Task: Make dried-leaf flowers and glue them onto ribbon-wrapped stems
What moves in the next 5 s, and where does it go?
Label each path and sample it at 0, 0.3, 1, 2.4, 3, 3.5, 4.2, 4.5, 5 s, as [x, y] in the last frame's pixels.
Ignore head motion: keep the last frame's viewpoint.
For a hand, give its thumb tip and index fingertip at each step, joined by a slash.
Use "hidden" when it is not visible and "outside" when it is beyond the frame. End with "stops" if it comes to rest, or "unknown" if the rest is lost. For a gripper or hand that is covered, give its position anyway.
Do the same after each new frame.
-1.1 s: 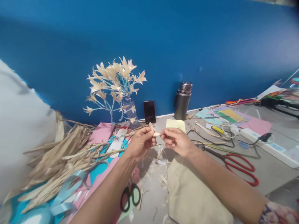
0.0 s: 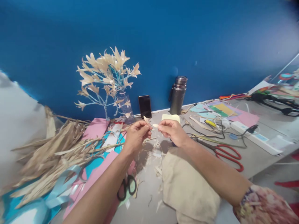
blue hot glue gun: [194, 139] [194, 139] [194, 139] [182, 129] [188, 123] [187, 122] [186, 122] [187, 123] [176, 136]
small dried-leaf flower piece: [152, 125] [156, 127] [161, 131] [160, 128] [161, 122] [162, 121] [163, 121] [163, 121] [164, 119]
left hand: [153, 125]/[148, 127] [159, 130]/[155, 132] [163, 134]/[161, 136] [165, 127]/[159, 128] [164, 120]/[159, 122] [166, 120]/[161, 123] [166, 121]/[162, 123] [166, 120]/[160, 123] [168, 118]/[162, 120]
right hand: [158, 126]/[160, 129] [161, 128]/[160, 129] [162, 131]/[163, 134] [184, 135]/[182, 132] [190, 125]/[181, 130] [189, 125]/[182, 133] [187, 125]/[183, 134] [188, 125]/[183, 134] [180, 140]/[177, 135]

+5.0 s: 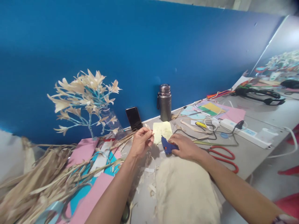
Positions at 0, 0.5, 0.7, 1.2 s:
right hand: [172, 150]/[169, 144] [158, 133]/[159, 135] [159, 133]/[159, 135] [161, 126]/[162, 127]

